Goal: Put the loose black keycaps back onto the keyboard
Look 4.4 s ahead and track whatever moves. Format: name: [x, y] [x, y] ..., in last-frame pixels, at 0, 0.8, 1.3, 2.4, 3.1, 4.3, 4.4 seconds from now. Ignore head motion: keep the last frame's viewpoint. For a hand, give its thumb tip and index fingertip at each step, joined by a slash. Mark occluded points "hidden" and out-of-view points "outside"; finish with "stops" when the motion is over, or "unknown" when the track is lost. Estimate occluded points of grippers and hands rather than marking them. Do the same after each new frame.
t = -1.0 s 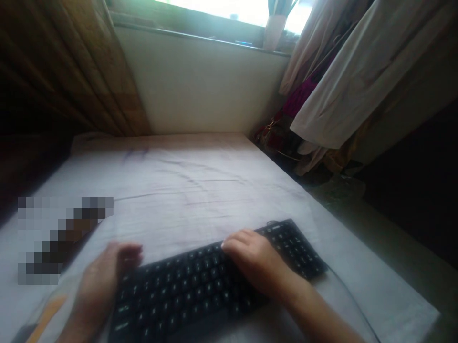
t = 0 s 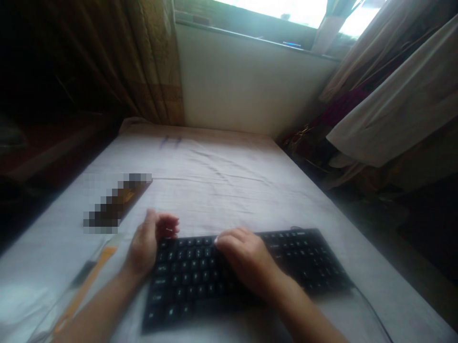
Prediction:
small white cleaning wad: [217, 241] [160, 245] [161, 251] [188, 257] [181, 255] [267, 242] [274, 242]
left hand: [149, 208]/[171, 221] [125, 206]/[154, 205] [136, 199]/[159, 205] [172, 223]/[177, 222] [173, 222]/[177, 220] [170, 222]/[171, 218] [170, 223]/[171, 218]
right hand: [222, 244]/[216, 251] [164, 250]/[162, 259] [167, 252]/[165, 261] [196, 258]/[189, 263] [187, 258]/[181, 261] [278, 246]/[268, 246] [284, 245]/[274, 245]

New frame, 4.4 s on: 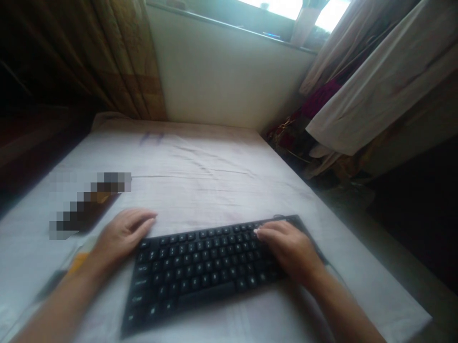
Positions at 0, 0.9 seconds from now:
small white cleaning wad: [256, 232] [279, 226]
right hand: [264, 234]/[256, 235] [287, 232]/[277, 230]

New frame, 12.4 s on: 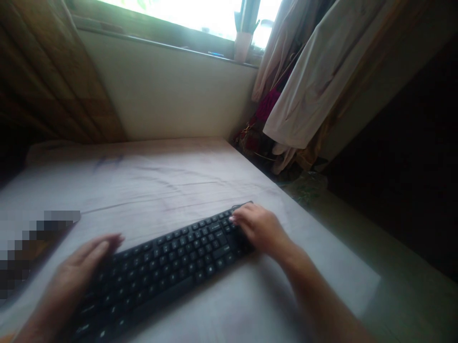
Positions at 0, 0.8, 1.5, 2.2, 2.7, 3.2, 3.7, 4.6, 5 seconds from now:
small white cleaning wad: [233, 219] [216, 233] hidden hidden hidden hidden hidden [231, 239] [223, 228]
right hand: [236, 220]/[233, 221] [224, 237]/[218, 241] [237, 251]/[224, 243] [231, 242]/[225, 236] [231, 243]/[226, 234] [233, 244]/[225, 237] [233, 247]/[224, 235] [230, 236]/[225, 234] [226, 229]/[225, 229]

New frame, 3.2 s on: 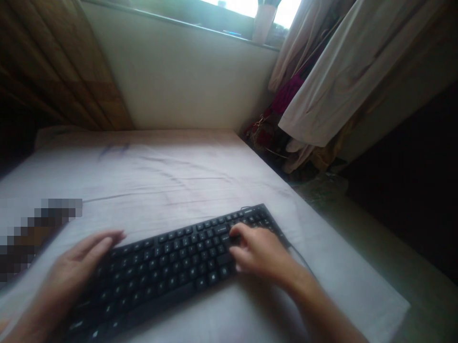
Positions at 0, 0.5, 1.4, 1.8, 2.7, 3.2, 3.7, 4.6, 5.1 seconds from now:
small white cleaning wad: hidden hidden [236, 243] [228, 230] [211, 244] [240, 226] [242, 237] hidden hidden
right hand: [237, 249]/[228, 238] [237, 251]/[227, 237] [235, 240]/[229, 236] [231, 232]/[229, 232] [215, 247]/[210, 254] [249, 228]/[238, 230] [252, 240]/[240, 245] [240, 242]/[227, 240] [240, 242]/[226, 237]

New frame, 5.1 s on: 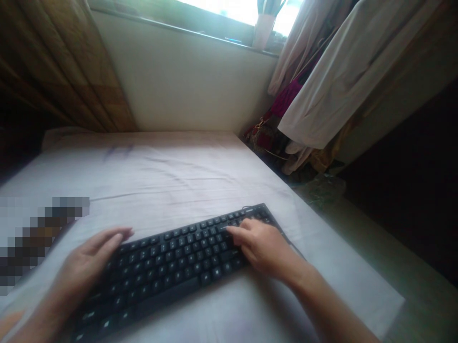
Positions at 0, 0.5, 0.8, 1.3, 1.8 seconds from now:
right hand: [243, 239]/[228, 235] [243, 243]/[227, 239] [243, 245]/[227, 242] [243, 245]/[230, 245] [250, 253]/[231, 246]

